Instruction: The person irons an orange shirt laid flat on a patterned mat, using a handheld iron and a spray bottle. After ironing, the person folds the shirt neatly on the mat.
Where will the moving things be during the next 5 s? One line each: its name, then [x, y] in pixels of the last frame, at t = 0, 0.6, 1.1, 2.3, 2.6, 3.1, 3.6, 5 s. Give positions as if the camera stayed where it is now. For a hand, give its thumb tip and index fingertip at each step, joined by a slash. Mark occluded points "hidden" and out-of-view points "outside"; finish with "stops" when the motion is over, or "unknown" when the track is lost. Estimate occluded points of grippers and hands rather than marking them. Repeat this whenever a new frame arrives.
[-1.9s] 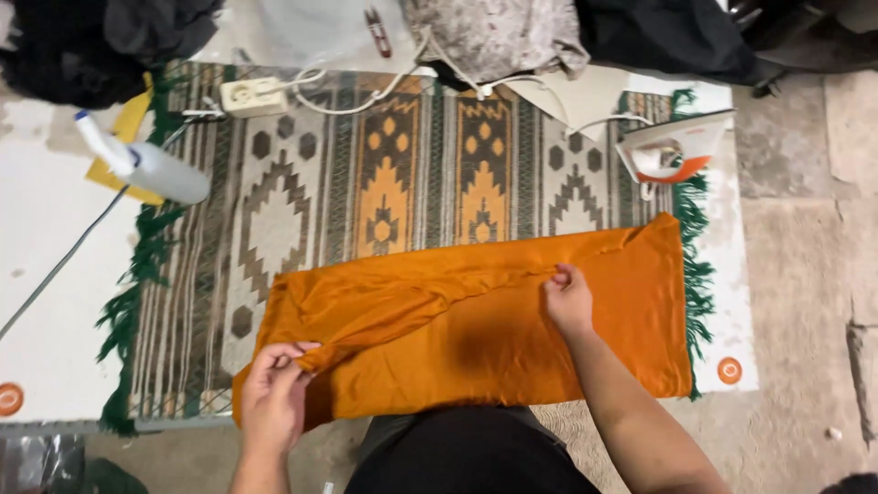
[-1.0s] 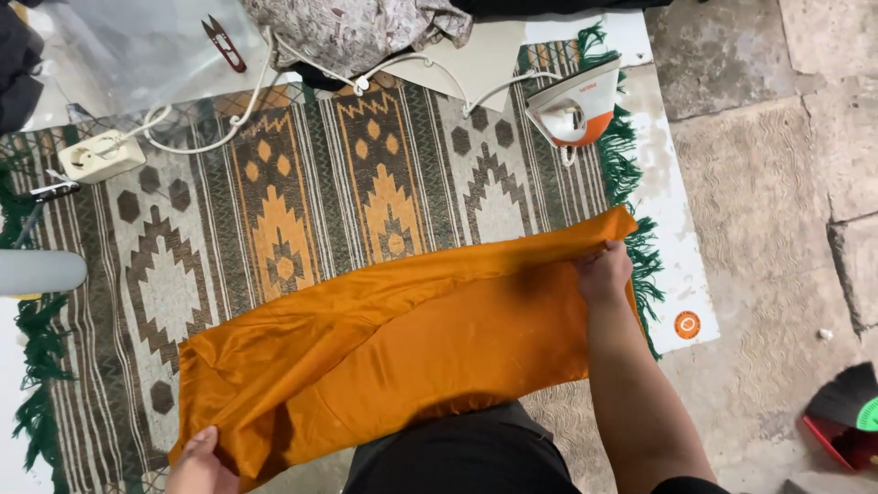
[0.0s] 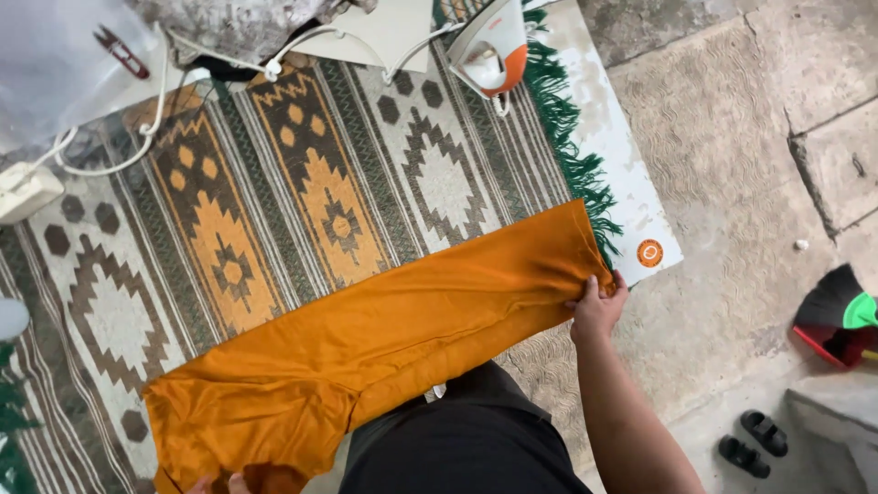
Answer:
orange shirt: [384, 343] [419, 306] [419, 301] [321, 368] [297, 389] [308, 393] [299, 418] [336, 376]
right hand: [597, 277]/[620, 273] [596, 294]/[610, 288] [603, 303]/[613, 298] [246, 401]/[231, 381] [260, 444]/[235, 421] [307, 450]/[306, 443] outside/[291, 491] [342, 388]/[367, 385]

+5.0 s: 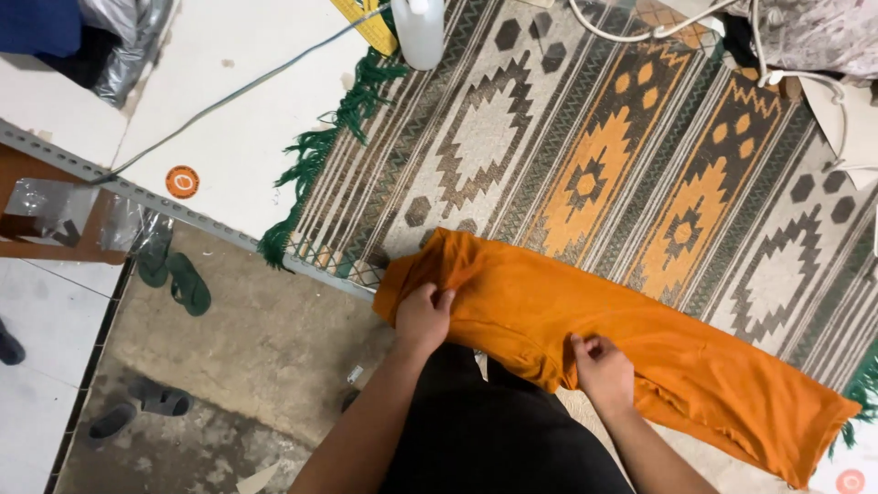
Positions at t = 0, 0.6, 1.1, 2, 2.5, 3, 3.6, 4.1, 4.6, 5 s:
orange shirt: [604, 332] [604, 342] [606, 347] [628, 357] [630, 356] [618, 356] [618, 353] [647, 359] [614, 351] [627, 359]
left hand: [452, 290]/[435, 289] [443, 290]/[433, 308] [426, 297]/[423, 303] [441, 242]/[437, 239] [443, 249]/[425, 238] [448, 265]/[435, 257] [430, 250]/[424, 242] [557, 278]/[553, 240] [505, 278]/[499, 266] [557, 295]/[554, 278]
right hand: [569, 336]/[580, 350] [591, 371]/[600, 386] [605, 393]/[610, 402] [627, 401]/[631, 414] [574, 303]/[584, 286] [627, 324]/[639, 317] [721, 364]/[716, 355] [724, 357]/[726, 352] [740, 372]/[742, 367] [725, 364]/[726, 352]

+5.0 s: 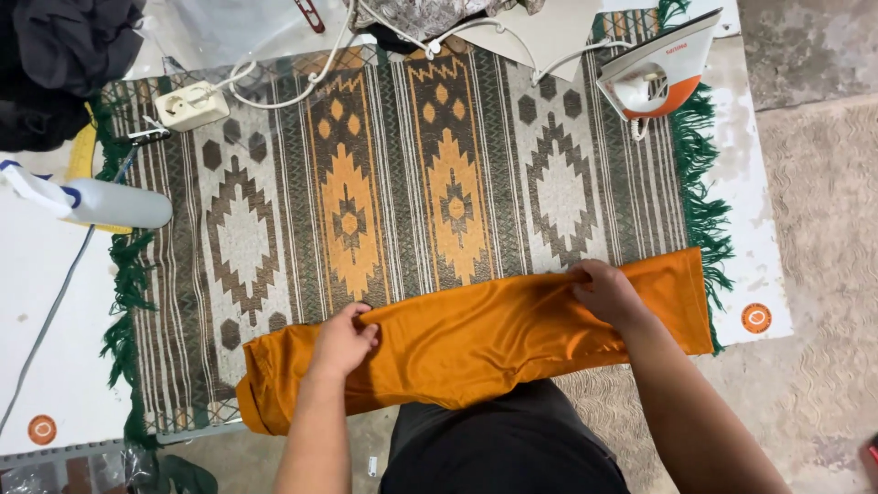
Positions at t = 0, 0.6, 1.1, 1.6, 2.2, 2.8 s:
orange shirt: [477, 340] [476, 347] [447, 345] [429, 281] [437, 260] [466, 252]
left hand: [374, 328]/[370, 313] [341, 332]/[341, 331] [295, 329]/[294, 319] [280, 189]/[279, 186] [359, 228]/[350, 193] [635, 333]/[662, 310]
right hand: [575, 288]/[571, 277] [595, 280]/[586, 275] [620, 268]/[609, 256] [598, 168]/[591, 159] [587, 222]/[602, 196] [655, 323]/[664, 304]

